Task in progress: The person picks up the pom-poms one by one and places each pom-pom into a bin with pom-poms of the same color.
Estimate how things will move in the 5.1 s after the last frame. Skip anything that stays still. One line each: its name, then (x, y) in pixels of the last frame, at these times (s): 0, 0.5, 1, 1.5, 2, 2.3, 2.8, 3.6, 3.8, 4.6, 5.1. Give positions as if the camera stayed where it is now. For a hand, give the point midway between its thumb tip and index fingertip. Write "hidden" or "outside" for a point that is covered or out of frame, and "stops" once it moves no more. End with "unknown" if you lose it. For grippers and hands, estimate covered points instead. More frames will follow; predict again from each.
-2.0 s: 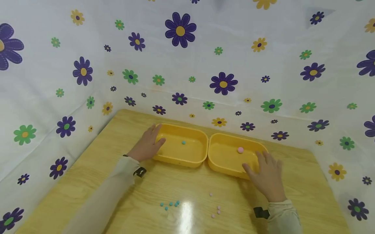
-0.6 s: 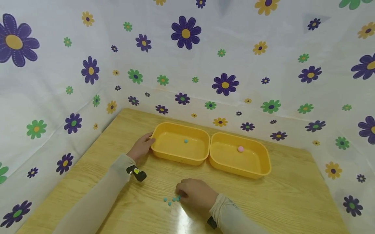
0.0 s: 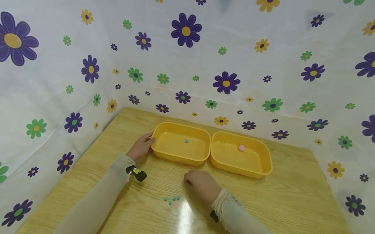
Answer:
left hand: (158, 134) (157, 136) (155, 139) stops
right hand: (188, 181) (187, 179) (193, 172) (196, 161) (197, 154) (194, 143) (184, 138) (182, 147) (182, 148) (188, 164) (179, 197)

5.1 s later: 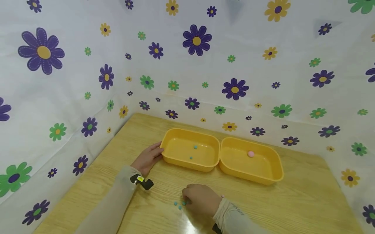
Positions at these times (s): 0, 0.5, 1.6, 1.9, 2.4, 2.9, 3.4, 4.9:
right hand: (189, 201) (189, 197) (205, 165) (213, 156) (216, 155) (216, 156) (216, 156) (201, 136)

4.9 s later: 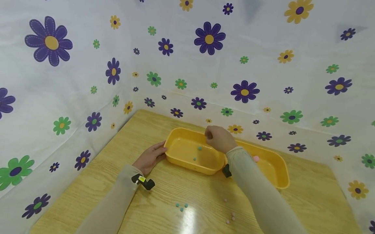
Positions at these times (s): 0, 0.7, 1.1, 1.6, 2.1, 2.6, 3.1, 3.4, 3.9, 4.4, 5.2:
right hand: (207, 138) (201, 152) (199, 155) (199, 152) (205, 165) (191, 197) (183, 204) stops

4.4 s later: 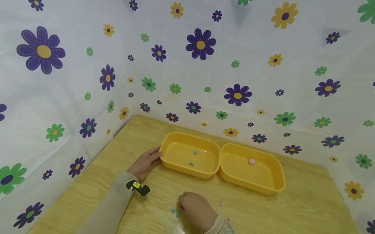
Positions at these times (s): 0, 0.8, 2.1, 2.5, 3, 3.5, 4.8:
right hand: (181, 207) (180, 208) (212, 146) (208, 139) (203, 140) (198, 157) (195, 154)

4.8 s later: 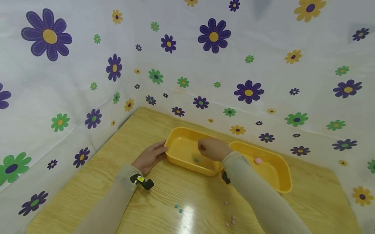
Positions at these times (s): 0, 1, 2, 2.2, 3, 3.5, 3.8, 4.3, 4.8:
small blue pom-pom: (180, 211) (180, 211) (178, 209) (179, 209) (182, 202) hidden hidden hidden hidden
right hand: (201, 151) (183, 203) (180, 206) (180, 206) (185, 200) (195, 186) (211, 169) (220, 154) (222, 149)

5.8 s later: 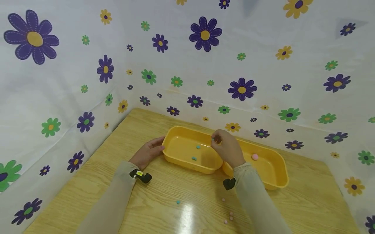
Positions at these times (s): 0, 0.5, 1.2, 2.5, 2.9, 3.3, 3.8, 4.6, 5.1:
right hand: (212, 139) (204, 138) (199, 153) (187, 188) (179, 202) (178, 201) (175, 202) (176, 203) (177, 199)

